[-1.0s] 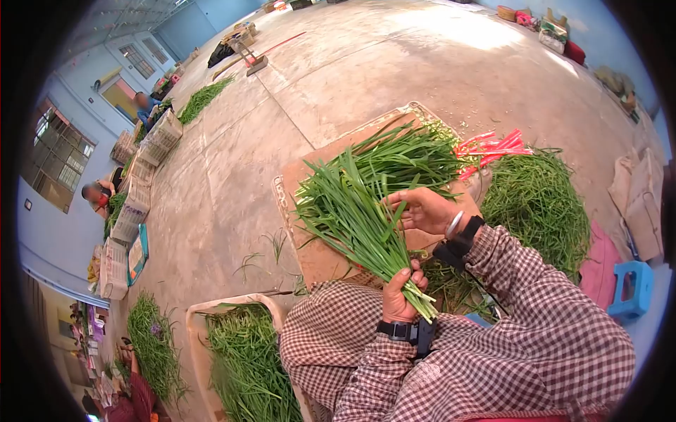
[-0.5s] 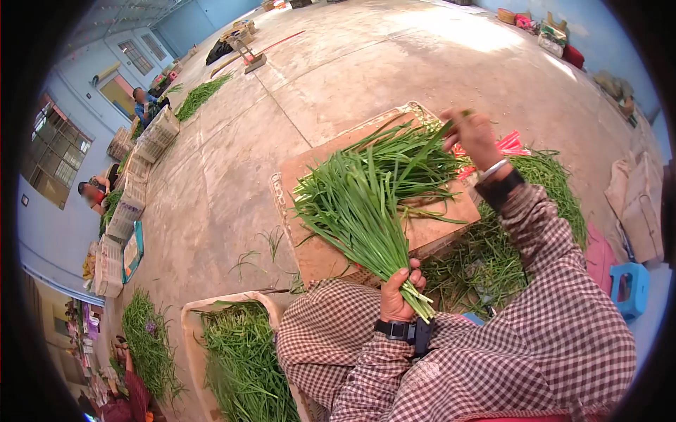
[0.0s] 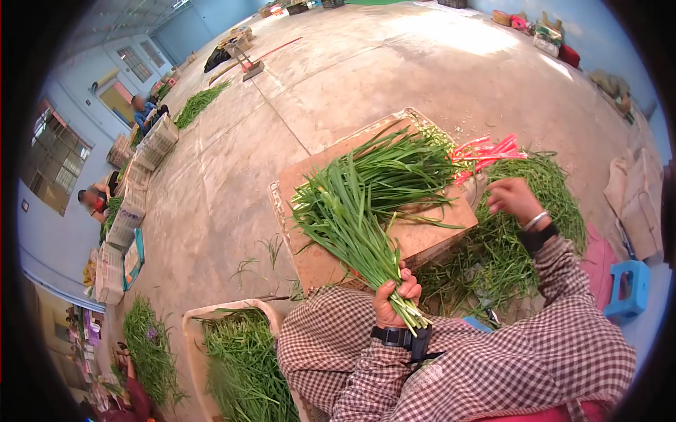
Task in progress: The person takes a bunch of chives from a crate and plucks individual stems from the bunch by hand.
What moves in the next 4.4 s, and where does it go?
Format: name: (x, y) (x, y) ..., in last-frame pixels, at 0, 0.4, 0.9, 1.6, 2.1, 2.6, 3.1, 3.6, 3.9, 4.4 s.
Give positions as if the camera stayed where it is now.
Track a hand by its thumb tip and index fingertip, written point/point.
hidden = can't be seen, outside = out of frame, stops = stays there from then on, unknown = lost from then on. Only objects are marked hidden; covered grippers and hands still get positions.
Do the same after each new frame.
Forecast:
left hand: (392, 280)/(403, 260) (388, 284)/(403, 257) (396, 278)/(407, 255) (405, 271)/(407, 260) (403, 271)/(409, 260) (407, 266)/(411, 257) (409, 269)/(410, 258) (412, 269)/(404, 256) (411, 268)/(401, 255) (399, 266)/(405, 257)
right hand: (494, 187)/(488, 189) (383, 212)/(386, 221) (406, 203)/(403, 205) (442, 249)/(441, 247) (423, 263)/(424, 257) (417, 273)/(423, 270) (426, 275)/(428, 276) (462, 230)/(457, 219) (387, 244)/(391, 235) (406, 275)/(406, 269)

